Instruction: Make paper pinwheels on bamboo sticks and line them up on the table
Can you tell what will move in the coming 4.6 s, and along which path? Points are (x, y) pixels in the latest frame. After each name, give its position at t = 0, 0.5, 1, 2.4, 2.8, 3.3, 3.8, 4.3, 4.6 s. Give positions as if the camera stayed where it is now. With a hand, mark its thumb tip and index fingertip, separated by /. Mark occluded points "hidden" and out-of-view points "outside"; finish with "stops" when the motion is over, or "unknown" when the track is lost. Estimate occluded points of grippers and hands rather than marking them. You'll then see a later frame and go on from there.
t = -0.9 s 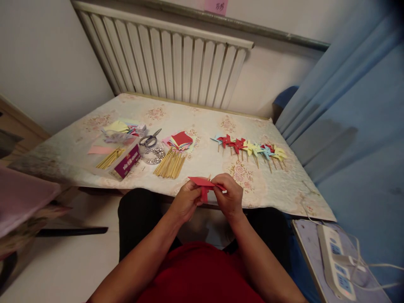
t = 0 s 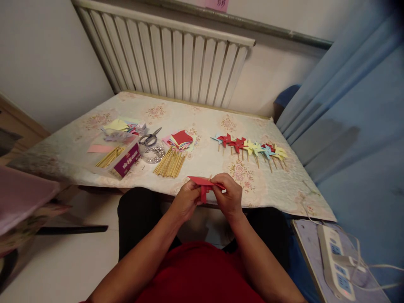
red paper pinwheel: (205, 185) (205, 185) (204, 185) (207, 186) (210, 183) (210, 181) (211, 182) (218, 177) (221, 177)
left hand: (208, 189)/(207, 185) (206, 190)/(206, 186) (207, 187)/(205, 187) (206, 189)/(206, 185) (205, 187)/(206, 187) (207, 190)/(206, 188) (208, 191)/(204, 190) (205, 199)/(203, 199) (204, 206)/(202, 208)
right hand: (214, 183)/(211, 184) (214, 182)/(212, 184) (213, 183)/(211, 185) (211, 183)/(212, 186) (210, 183)/(213, 181) (210, 182)/(212, 179) (210, 183)/(211, 180) (218, 178)/(220, 176) (222, 178)/(223, 175)

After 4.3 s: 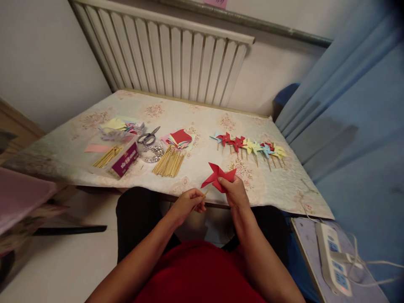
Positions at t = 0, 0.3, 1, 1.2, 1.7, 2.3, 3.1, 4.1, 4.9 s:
red paper pinwheel: (218, 177) (221, 176) (214, 160) (217, 156) (230, 155) (224, 157) (212, 161) stops
bamboo stick: (205, 194) (207, 195) (209, 183) (214, 177) (225, 175) (220, 179) (212, 184) stops
left hand: (205, 198)/(202, 199) (203, 206)/(202, 207) (212, 193)/(207, 196) (218, 188)/(213, 191) (228, 186)/(223, 188) (219, 183)/(216, 182) (208, 173)/(205, 177) (215, 176)/(209, 180) (214, 176)/(209, 181)
right hand: (218, 177)/(219, 175) (221, 177)/(223, 174) (236, 180)/(235, 184) (222, 191)/(222, 194) (222, 191)/(221, 192) (219, 195)/(219, 196) (213, 200)/(213, 201) stops

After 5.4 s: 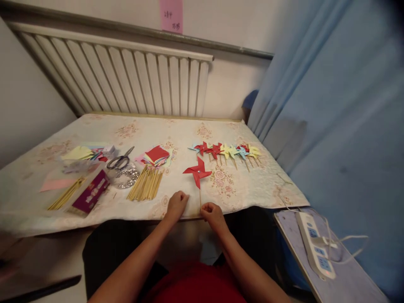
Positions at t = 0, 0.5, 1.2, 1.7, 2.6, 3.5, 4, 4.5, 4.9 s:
red paper pinwheel: (198, 172) (221, 163) (266, 154) (268, 153) (260, 151) (258, 152) (257, 155) stops
bamboo stick: (200, 194) (224, 181) (266, 168) (268, 167) (264, 163) (263, 164) (262, 167) stops
right hand: (202, 211)/(202, 212) (226, 195)/(225, 196) (263, 181)/(261, 181) (269, 178)/(267, 177) (268, 173)/(266, 172) (269, 175)/(269, 174) (253, 184)/(251, 182) (225, 190)/(223, 190) (216, 190)/(215, 189)

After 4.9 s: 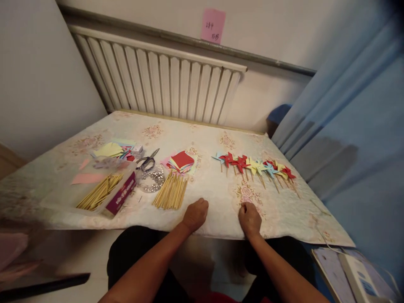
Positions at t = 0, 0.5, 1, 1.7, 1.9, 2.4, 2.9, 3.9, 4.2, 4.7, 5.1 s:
red paper square: (182, 159) (182, 159) (182, 159) (180, 160) (180, 160) (180, 160) (180, 161) (180, 161) (181, 161) (182, 160) (188, 152)
left hand: (206, 207)/(206, 210) (204, 204)/(205, 207) (205, 207)/(206, 208) (206, 205)/(208, 206) (205, 205)/(208, 206) (205, 205)/(207, 206) (205, 206)/(207, 207) (205, 205)/(207, 206) (204, 205)/(207, 206) (204, 205)/(206, 206) (201, 194)/(202, 193)
right hand: (245, 207)/(242, 205) (221, 180)/(220, 181) (189, 165)/(185, 163) (186, 167)/(183, 167) (185, 167)/(182, 167) (186, 167)/(182, 166) (186, 167)/(182, 167) (185, 165)/(183, 167) (186, 163)/(184, 164) (188, 158)/(188, 159) (194, 152)/(193, 154)

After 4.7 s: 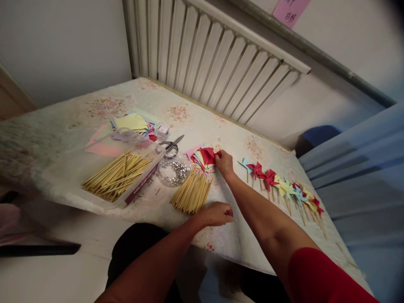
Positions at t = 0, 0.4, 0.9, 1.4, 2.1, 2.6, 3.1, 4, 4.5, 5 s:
red paper square: (208, 155) (219, 148) (215, 150) (213, 154) (246, 160) (233, 203) stops
left hand: (231, 219)/(232, 220) (230, 205)/(231, 205) (223, 186)/(223, 174) (214, 170)/(209, 158) (217, 173)/(214, 163) (225, 180)/(224, 183) (214, 173)/(215, 167) (208, 172)/(209, 166) stops
right hand: (217, 155)/(216, 157) (226, 151)/(224, 152) (222, 153)/(221, 155) (223, 152)/(223, 155) (251, 162)/(250, 163) (246, 192)/(249, 191) (219, 151)/(219, 150) (214, 150)/(211, 147) (211, 151)/(212, 151) (207, 153)/(207, 154)

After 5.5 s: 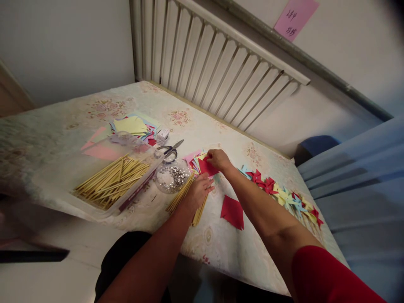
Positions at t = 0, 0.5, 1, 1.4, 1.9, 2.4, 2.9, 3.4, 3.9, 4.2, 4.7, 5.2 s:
red paper square: (208, 167) (220, 172) (227, 189) (228, 193) (228, 195) (229, 194) (228, 195) (230, 197) (231, 199) (230, 198) (231, 201) (232, 202)
left hand: (208, 180)/(208, 174) (213, 178)/(210, 181) (224, 187)/(221, 184) (226, 190)/(222, 189) (227, 193)/(226, 191) (225, 191)/(223, 191) (224, 192)/(223, 190) (227, 193)/(225, 192) (227, 193)/(224, 194) (225, 193)/(225, 191) (227, 195)/(227, 197) (225, 196)/(226, 197)
right hand: (209, 160)/(207, 159) (223, 165)/(221, 166) (234, 185)/(231, 186) (236, 192)/(234, 193) (235, 194)/(230, 195) (234, 197)/(229, 197) (232, 199)/(226, 197) (233, 199)/(227, 197) (233, 199)/(229, 196) (234, 198)/(229, 196) (235, 198)/(231, 197) (229, 199)/(228, 196)

